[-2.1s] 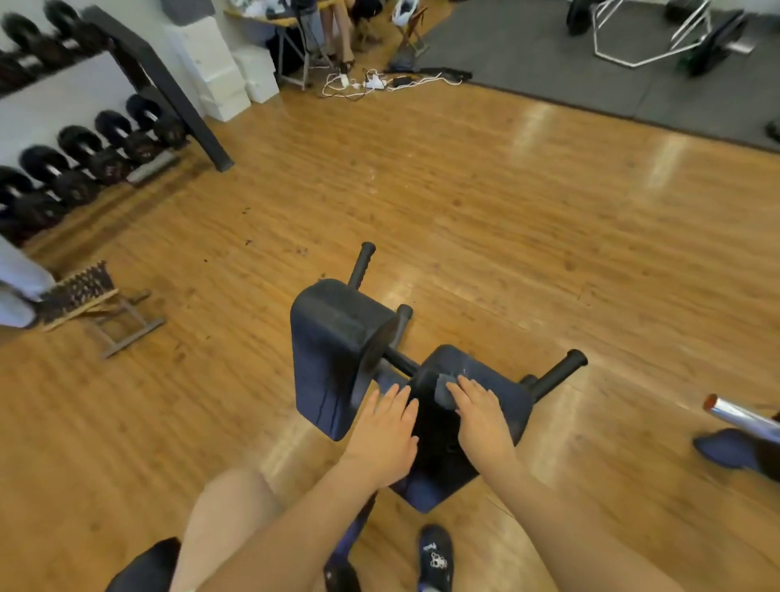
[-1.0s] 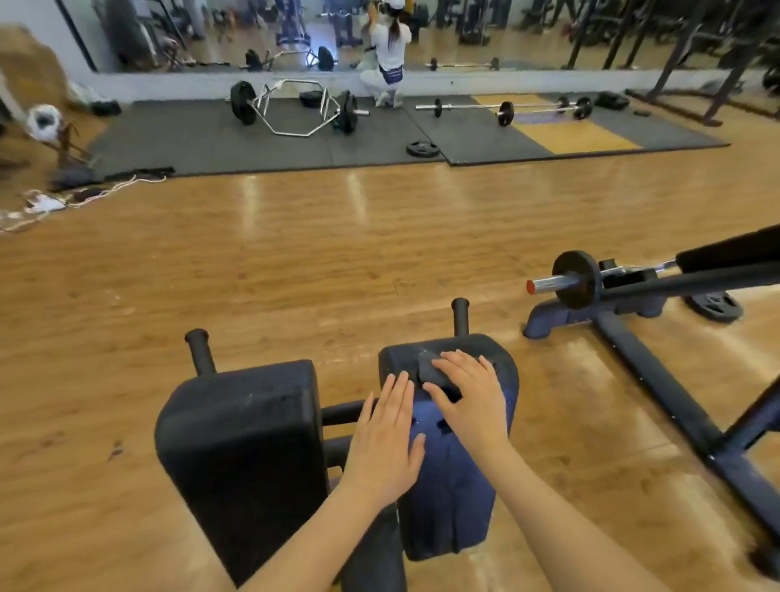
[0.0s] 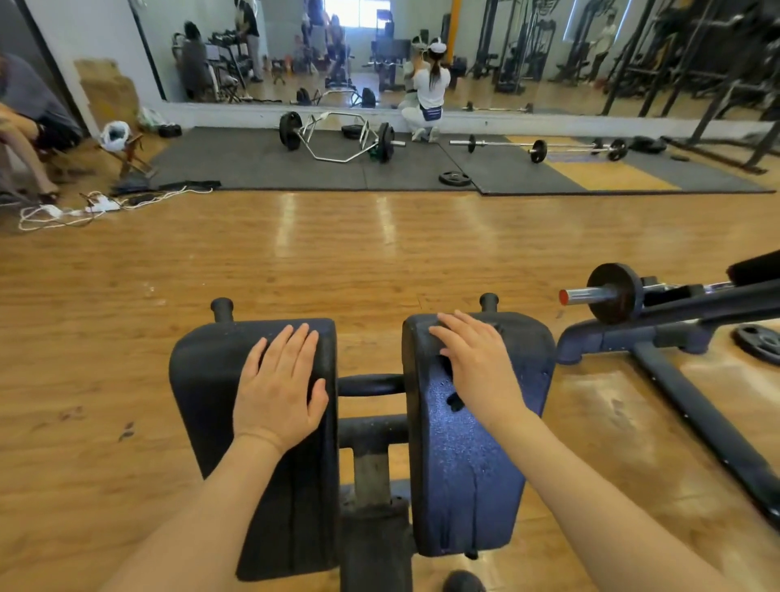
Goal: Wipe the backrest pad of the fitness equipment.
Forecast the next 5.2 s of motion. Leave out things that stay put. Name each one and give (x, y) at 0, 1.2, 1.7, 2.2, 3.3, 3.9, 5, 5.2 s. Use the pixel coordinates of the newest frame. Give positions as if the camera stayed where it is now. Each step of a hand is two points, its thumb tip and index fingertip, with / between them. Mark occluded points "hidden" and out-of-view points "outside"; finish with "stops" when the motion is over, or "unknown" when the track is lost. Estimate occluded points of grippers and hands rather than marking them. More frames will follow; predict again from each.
dark gray cleaning cloth: (461, 344) (444, 327) (467, 313) (513, 317) (508, 310) (520, 344) (500, 362) (498, 358)
right hand: (446, 346)/(436, 327) (436, 316)/(422, 311) (457, 305)/(450, 306) (502, 310)/(491, 307) (492, 309)/(488, 306) (529, 352)/(524, 329) (495, 368)/(478, 339) (494, 365)/(481, 339)

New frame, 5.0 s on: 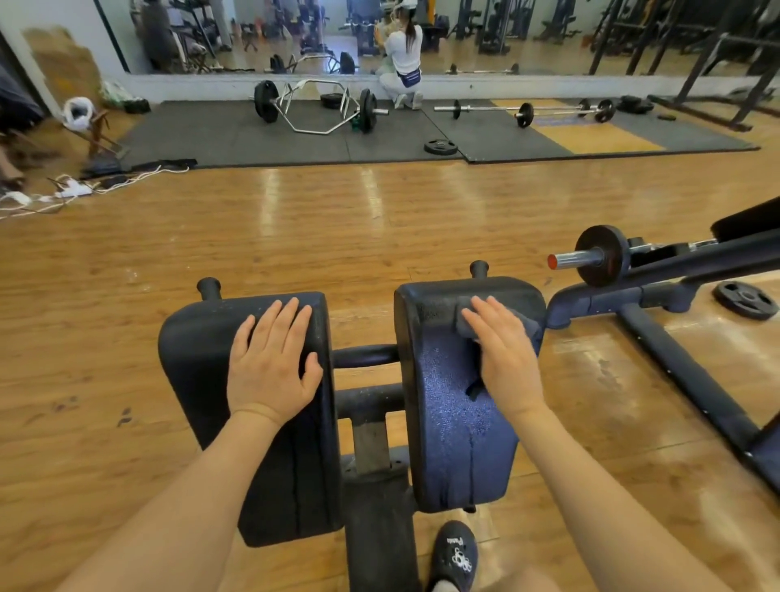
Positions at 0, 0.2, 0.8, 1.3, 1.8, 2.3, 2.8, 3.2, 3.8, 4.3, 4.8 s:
dark gray cleaning cloth: (492, 326) (490, 322) (511, 344) (507, 369) (463, 396) (444, 420) (443, 448) (497, 452) (520, 479) (514, 478) (478, 470)
right hand: (487, 332)/(469, 305) (486, 329)/(472, 304) (501, 355)/(491, 323) (501, 389)/(484, 352) (459, 414)/(445, 381) (446, 451)/(410, 416) (447, 486)/(407, 447) (499, 493)/(463, 445) (520, 497)/(489, 483) (515, 512)/(481, 495) (490, 513)/(459, 501)

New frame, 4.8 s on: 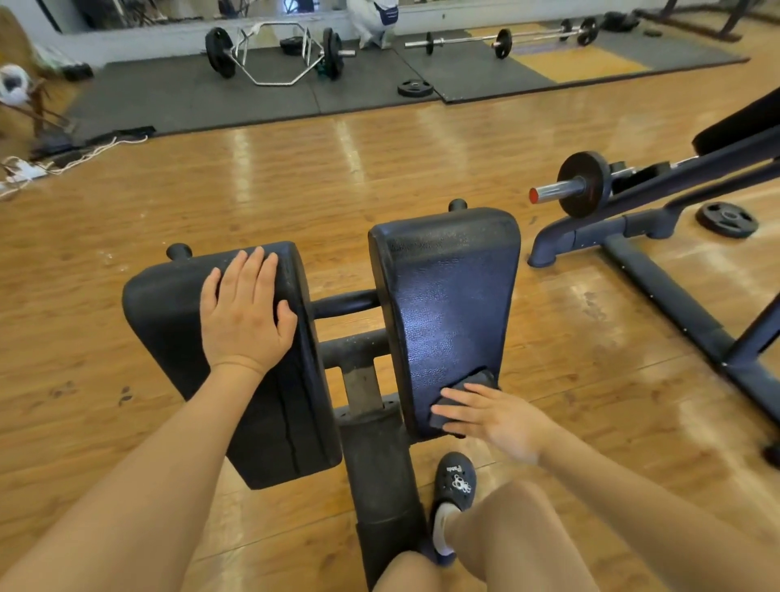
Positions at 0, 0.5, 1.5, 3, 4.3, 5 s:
dark gray cleaning cloth: (463, 398) (486, 213) (515, 235) (532, 260) (508, 320) (512, 233)
right hand: (477, 435)/(447, 427) (493, 219)/(479, 193) (517, 227)/(509, 207) (547, 237)/(530, 232) (514, 281)/(494, 282) (518, 219)/(500, 212)

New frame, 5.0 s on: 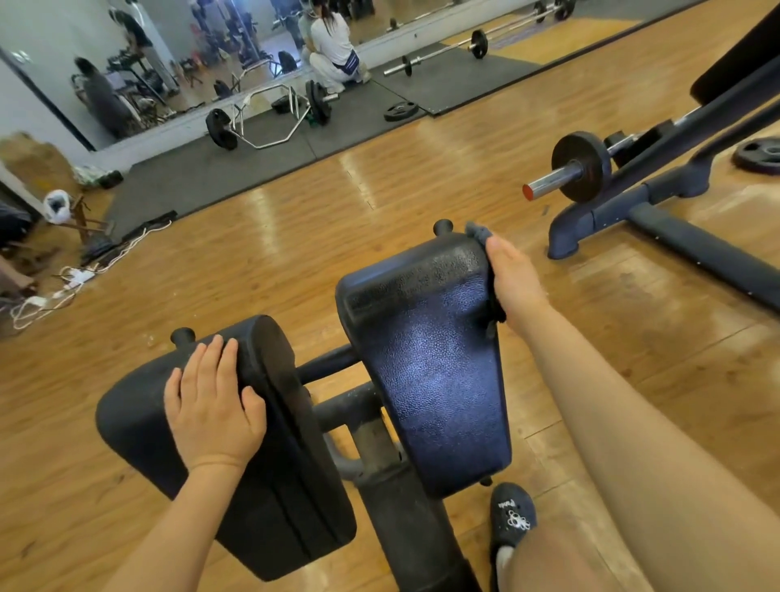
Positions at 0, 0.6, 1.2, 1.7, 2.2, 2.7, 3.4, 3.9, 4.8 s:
dark gray cleaning cloth: (485, 254) (512, 415) (493, 291) (514, 440) (467, 258) (403, 267) (343, 341) (359, 324) hidden
left hand: (246, 383)/(223, 347) (245, 384)/(223, 349) (245, 382)/(222, 346) (247, 384)/(221, 347) (243, 382)/(225, 346) (245, 383)/(229, 345) (247, 382)/(232, 343) (246, 384)/(232, 346) (414, 315)/(335, 285)
right hand: (487, 238)/(468, 234) (511, 374)/(488, 380) (486, 254)/(463, 255) (524, 421)/(507, 423) (461, 259)/(457, 231) (402, 272)/(384, 255) (348, 363)/(342, 349) (361, 361)/(331, 332) (395, 257)/(396, 253)

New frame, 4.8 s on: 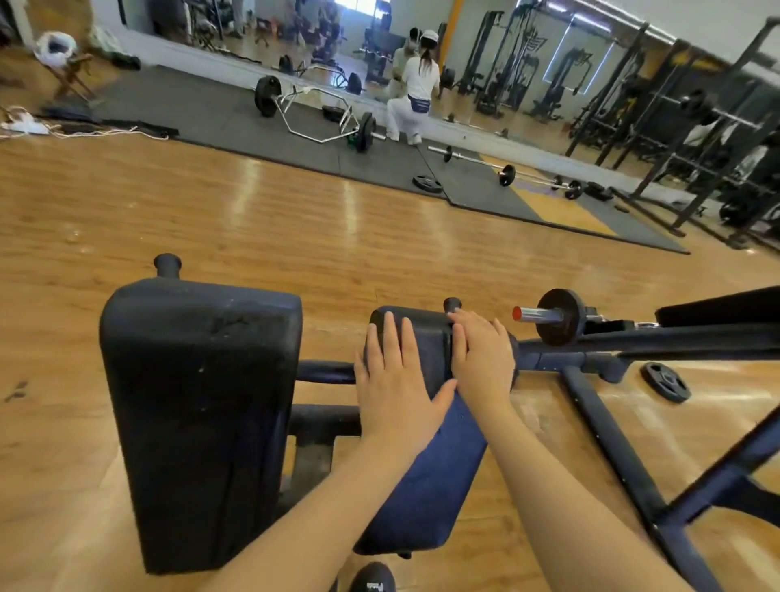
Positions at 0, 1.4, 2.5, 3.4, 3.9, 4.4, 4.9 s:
dark gray cleaning cloth: hidden (389, 403) (367, 460) (380, 489) (357, 485) (425, 341) (424, 339)
left hand: (452, 376)/(397, 314) (401, 396)/(379, 361) (364, 443)/(373, 435) (395, 499)/(368, 458) (370, 491)/(356, 491) (437, 351)/(405, 296) (435, 362)/(391, 292)
right hand: (457, 320)/(449, 314) (460, 330)/(451, 321) (461, 331)/(453, 323) (459, 332)/(452, 324) (460, 333)/(451, 324) (469, 331)/(454, 320) (426, 329)/(425, 301)

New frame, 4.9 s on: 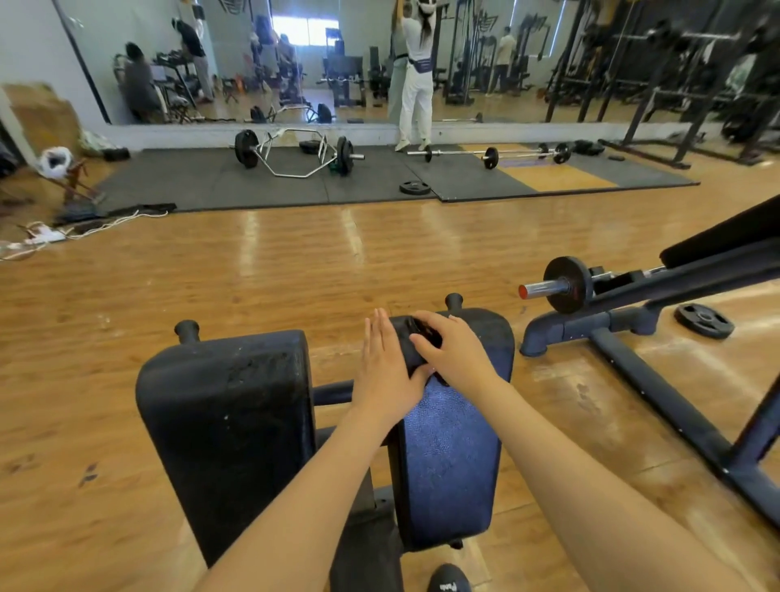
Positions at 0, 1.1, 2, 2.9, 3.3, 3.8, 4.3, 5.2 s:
dark gray cleaning cloth: (416, 341) (348, 329) (253, 338) (257, 336) (235, 348) (223, 354) (210, 357) (196, 352)
left hand: (430, 359)/(376, 306) (246, 405)/(231, 363) (248, 408)/(230, 361) (245, 407)/(229, 361) (227, 422)/(159, 369) (252, 458)/(173, 377) (245, 471)/(154, 375) (230, 432)/(127, 379)
right hand: (415, 331)/(410, 307) (352, 321)/(351, 320) (251, 334)/(253, 340) (250, 327)/(254, 331) (231, 345)/(231, 338) (221, 354)/(215, 336) (203, 355)/(202, 341) (181, 338)/(197, 345)

